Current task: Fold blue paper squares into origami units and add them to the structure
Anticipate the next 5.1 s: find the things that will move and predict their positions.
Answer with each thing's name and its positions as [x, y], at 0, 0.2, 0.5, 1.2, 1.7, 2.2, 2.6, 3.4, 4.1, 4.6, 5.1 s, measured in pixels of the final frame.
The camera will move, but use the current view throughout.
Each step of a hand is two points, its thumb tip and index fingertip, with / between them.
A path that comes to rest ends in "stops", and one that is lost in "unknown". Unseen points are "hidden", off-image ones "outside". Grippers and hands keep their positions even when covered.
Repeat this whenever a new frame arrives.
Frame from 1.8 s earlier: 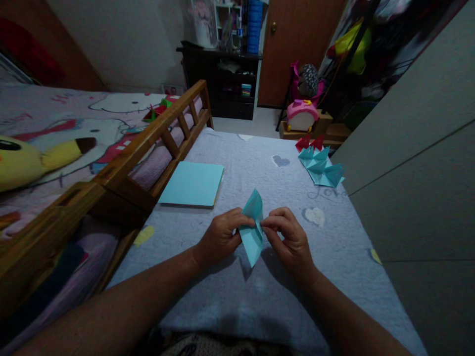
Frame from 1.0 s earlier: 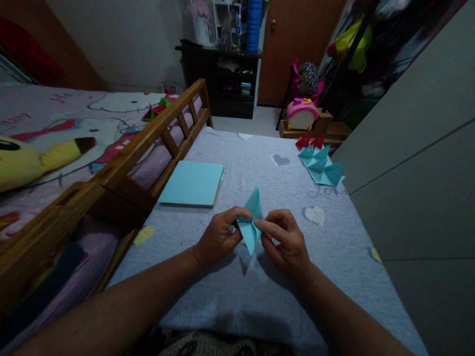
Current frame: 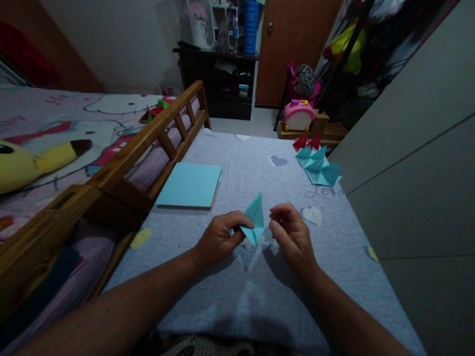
folded blue origami paper: [254, 221] [258, 227] [260, 226] [263, 233] [250, 217] stops
left hand: [248, 229]/[253, 232] [251, 236]/[258, 239] [254, 237]/[258, 239] [255, 242]/[260, 248] [245, 227]/[251, 230] [247, 227]/[253, 228] [248, 226]/[253, 230] [246, 226]/[253, 229] [247, 226]/[257, 228] stops
right hand: [271, 224]/[269, 214] [261, 223]/[262, 219] [261, 222]/[263, 229] [279, 209]/[279, 218] [263, 229]/[259, 226] [263, 227]/[258, 226] [262, 233]/[255, 231] [262, 233]/[256, 231] [264, 239]/[253, 237] [266, 239]/[268, 227] [263, 235]/[255, 233]

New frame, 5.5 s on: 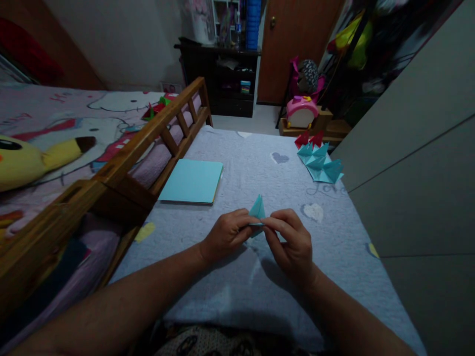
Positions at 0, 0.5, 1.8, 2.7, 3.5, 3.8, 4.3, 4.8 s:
folded blue origami paper: [257, 215] [258, 232] [253, 221] [259, 233] [254, 212] [260, 213] [255, 216] [256, 215]
left hand: [255, 227]/[263, 229] [262, 234]/[264, 240] [258, 226]/[256, 205] [259, 245]/[255, 249] [260, 225]/[253, 233] [261, 229]/[254, 230] [248, 204]/[247, 205] [249, 204]/[248, 204]
right hand: [268, 227]/[259, 222] [263, 224]/[259, 214] [258, 222]/[263, 230] [264, 215]/[269, 228] [257, 220]/[264, 232] [262, 215]/[262, 226] [265, 228]/[261, 218] [262, 234]/[262, 207]

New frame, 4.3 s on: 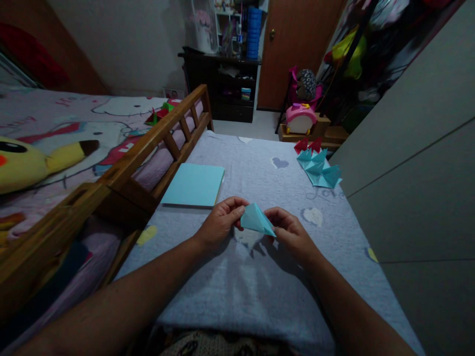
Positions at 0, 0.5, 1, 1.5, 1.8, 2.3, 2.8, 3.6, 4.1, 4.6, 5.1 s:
folded blue origami paper: [256, 220] [257, 219] [251, 226] [253, 238] [253, 236] [253, 230] stops
left hand: [249, 208]/[248, 208] [250, 208]/[249, 208] [249, 210]/[247, 203] [255, 218]/[253, 212] [255, 220]/[255, 214] [258, 224]/[253, 212] [253, 224]/[255, 213] [246, 232]/[246, 233] [240, 232]/[240, 236] [238, 226]/[239, 230] [258, 236]/[251, 223]
right hand: [266, 231]/[262, 222] [263, 238]/[263, 211] [271, 229]/[257, 229] [263, 232]/[255, 234] [263, 227]/[256, 229] [260, 224]/[260, 225] [259, 225]/[263, 224] [258, 230]/[248, 223] [262, 237]/[256, 236] [270, 233]/[265, 231] [262, 235]/[255, 224]

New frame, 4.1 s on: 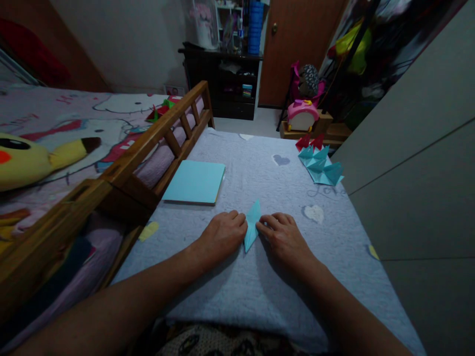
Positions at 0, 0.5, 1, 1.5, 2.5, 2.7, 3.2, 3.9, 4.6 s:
left hand: [241, 229]/[241, 232] [239, 222]/[240, 226] [258, 232]/[252, 220] [249, 219]/[256, 210] [243, 227]/[249, 225] [247, 219]/[246, 223] [247, 218]/[246, 218] [243, 231]/[248, 228] [240, 217]/[241, 219]
right hand: [263, 234]/[256, 232] [271, 230]/[265, 228] [263, 231]/[256, 221] [262, 230]/[256, 208] [261, 226]/[256, 226] [263, 223]/[259, 224] [260, 222]/[259, 226] [258, 234]/[251, 226] [272, 227]/[266, 230]

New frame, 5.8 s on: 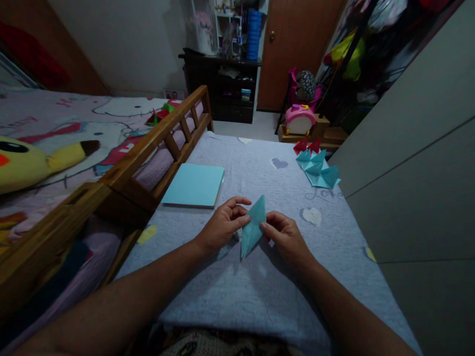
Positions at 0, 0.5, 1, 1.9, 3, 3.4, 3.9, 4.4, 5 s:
folded blue origami paper: [253, 226] [255, 224] [255, 225] [257, 231] [260, 235] [260, 239] [262, 235] [263, 223] [256, 231]
left hand: [253, 218]/[251, 205] [255, 218]/[254, 213] [256, 220]/[254, 217] [253, 227]/[252, 225] [255, 228]/[257, 224] [255, 230]/[254, 228] [256, 236]/[262, 227] [259, 238]/[261, 229] [259, 228]/[257, 229]
right hand: [259, 224]/[259, 225] [261, 228]/[257, 226] [256, 231]/[257, 228] [264, 237]/[259, 240] [266, 236]/[260, 238] [264, 238]/[260, 240] [267, 233]/[264, 234] [262, 230]/[264, 231] [259, 231]/[257, 232]

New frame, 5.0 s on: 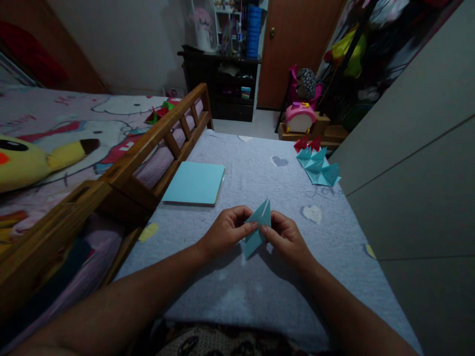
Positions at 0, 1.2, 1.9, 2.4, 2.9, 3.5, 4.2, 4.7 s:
folded blue origami paper: [257, 228] [260, 244] [259, 234] [259, 243] [253, 221] stops
left hand: [260, 225]/[258, 226] [266, 237]/[265, 244] [263, 234]/[259, 236] [265, 243]/[261, 244] [259, 219]/[258, 220] [245, 217]/[250, 198] [241, 230]/[246, 232] [242, 228]/[247, 223]
right hand: [260, 228]/[258, 229] [262, 224]/[269, 233] [265, 220]/[264, 219] [267, 217]/[274, 228] [268, 217]/[265, 216] [254, 230]/[246, 231] [260, 227]/[253, 225] [260, 222]/[254, 224]

